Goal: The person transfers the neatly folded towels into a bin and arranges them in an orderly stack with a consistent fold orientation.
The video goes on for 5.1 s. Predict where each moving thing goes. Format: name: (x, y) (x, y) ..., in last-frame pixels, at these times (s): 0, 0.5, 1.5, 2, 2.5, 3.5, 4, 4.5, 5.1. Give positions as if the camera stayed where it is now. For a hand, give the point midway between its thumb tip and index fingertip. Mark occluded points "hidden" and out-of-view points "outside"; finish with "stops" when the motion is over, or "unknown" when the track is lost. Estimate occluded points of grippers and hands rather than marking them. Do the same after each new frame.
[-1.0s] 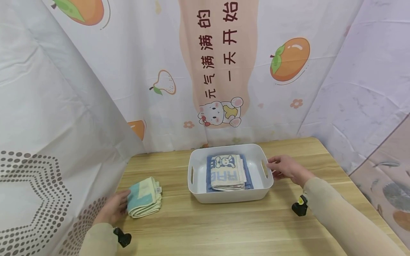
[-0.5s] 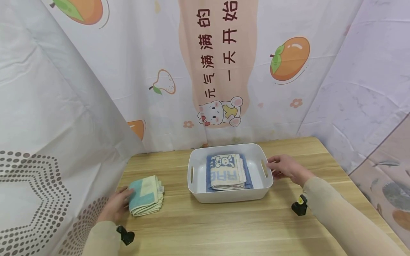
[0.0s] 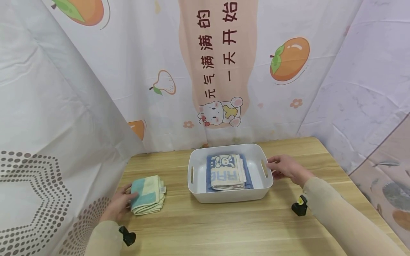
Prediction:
folded yellow and turquoise towel: (148, 195) (150, 194) (152, 194) (154, 189) (155, 180) (168, 169) (176, 165) (184, 163) (195, 161)
left hand: (130, 189) (132, 191) (137, 192) (140, 186) (140, 178) (154, 164) (163, 161) (170, 159) (181, 156)
right hand: (266, 167) (266, 167) (266, 167) (267, 167) (266, 167) (267, 166) (267, 166) (267, 165) (265, 154)

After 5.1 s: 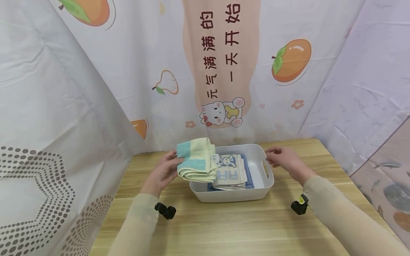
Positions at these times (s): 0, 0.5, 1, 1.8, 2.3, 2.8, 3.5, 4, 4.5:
folded yellow and turquoise towel: (197, 160) (206, 159) (213, 159) (220, 161) (223, 161) (225, 162) (227, 166) (227, 168) (228, 169)
left hand: (183, 155) (191, 154) (198, 154) (206, 156) (205, 153) (209, 156) (215, 161) (217, 164) (218, 165)
right hand: (266, 154) (249, 154) (238, 155) (234, 154) (237, 153) (233, 156) (234, 161) (235, 165) (236, 168)

